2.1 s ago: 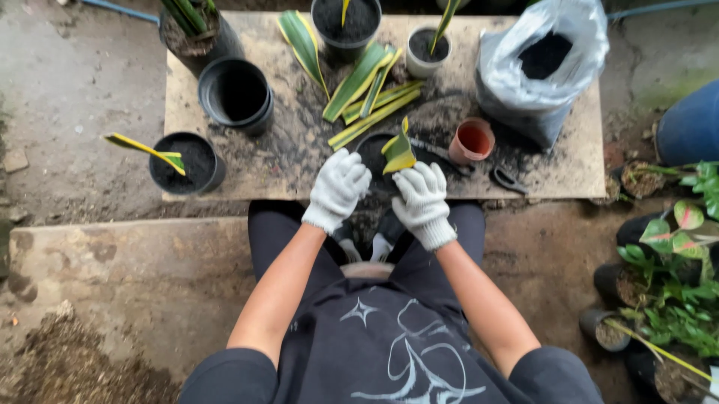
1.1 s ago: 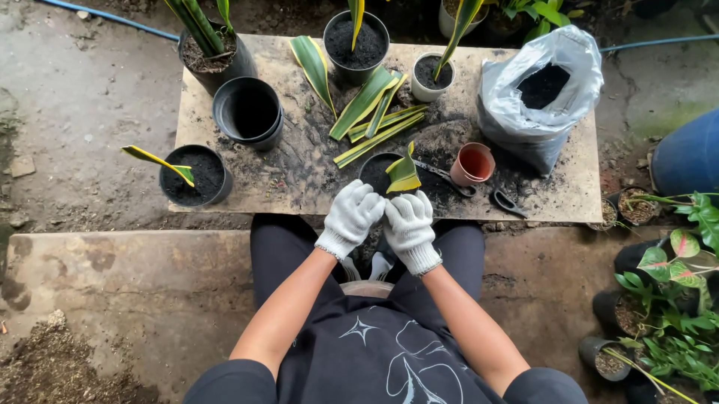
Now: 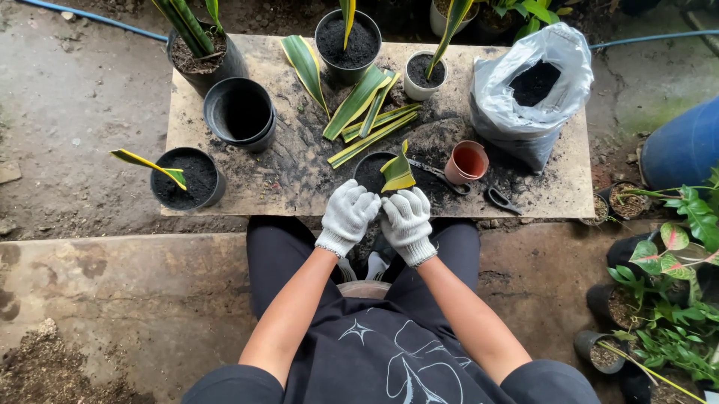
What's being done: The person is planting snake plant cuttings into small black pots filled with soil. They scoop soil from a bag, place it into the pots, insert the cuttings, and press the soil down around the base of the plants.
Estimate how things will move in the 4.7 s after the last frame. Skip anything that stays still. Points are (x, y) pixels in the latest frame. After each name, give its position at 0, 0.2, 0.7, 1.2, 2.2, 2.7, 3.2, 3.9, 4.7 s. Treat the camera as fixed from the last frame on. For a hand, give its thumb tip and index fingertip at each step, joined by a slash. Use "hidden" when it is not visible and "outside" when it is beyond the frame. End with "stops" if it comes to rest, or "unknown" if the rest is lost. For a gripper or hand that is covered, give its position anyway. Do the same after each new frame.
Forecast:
left hand: (378, 201)/(376, 199) (379, 202)/(379, 197) (370, 213)/(362, 189) (370, 194)/(360, 199) (385, 214)/(380, 198) (369, 216)/(365, 178) (379, 207)/(371, 169) (379, 200)/(374, 168) (378, 220)/(373, 180)
right hand: (383, 204)/(381, 195) (382, 207)/(382, 200) (400, 210)/(404, 190) (377, 221)/(389, 204) (358, 223)/(371, 197) (395, 215)/(408, 184) (384, 207)/(404, 181) (381, 199)/(394, 173) (386, 215)/(400, 181)

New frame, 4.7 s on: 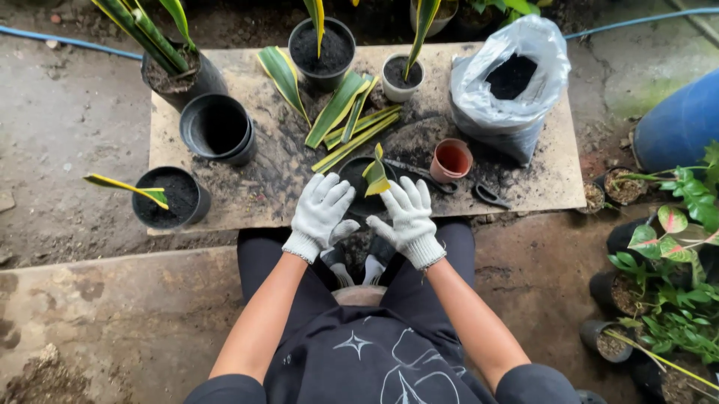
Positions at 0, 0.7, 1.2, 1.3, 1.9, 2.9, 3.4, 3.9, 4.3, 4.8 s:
left hand: (360, 228)/(353, 188) (363, 230)/(350, 194) (353, 199)/(345, 198) (351, 201)/(347, 196) (347, 204)/(347, 195) (361, 214)/(369, 203) (369, 221)/(368, 202) (374, 219)/(370, 199) (368, 225)/(366, 201) (361, 220)/(347, 186)
right hand: (370, 223)/(382, 187) (371, 222)/(384, 191) (383, 219)/(384, 193) (384, 218)/(385, 193) (386, 216)/(383, 196) (368, 219)/(364, 208) (372, 221)/(371, 204) (366, 223)/(380, 193) (355, 225)/(374, 194) (361, 213)/(382, 181)

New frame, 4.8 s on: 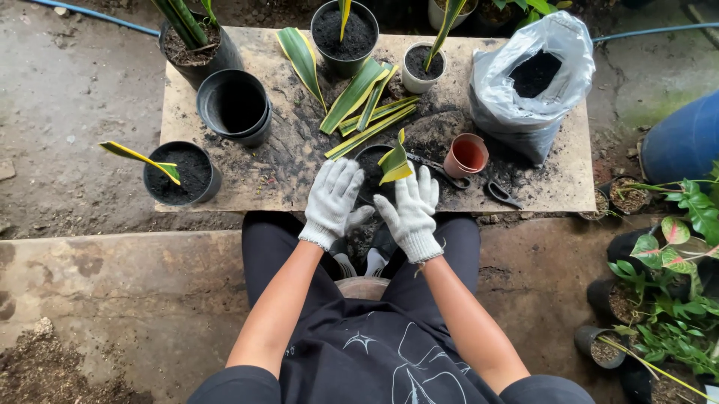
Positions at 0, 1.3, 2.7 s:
left hand: (375, 206)/(364, 170) (377, 200)/(366, 170) (382, 188)/(373, 150)

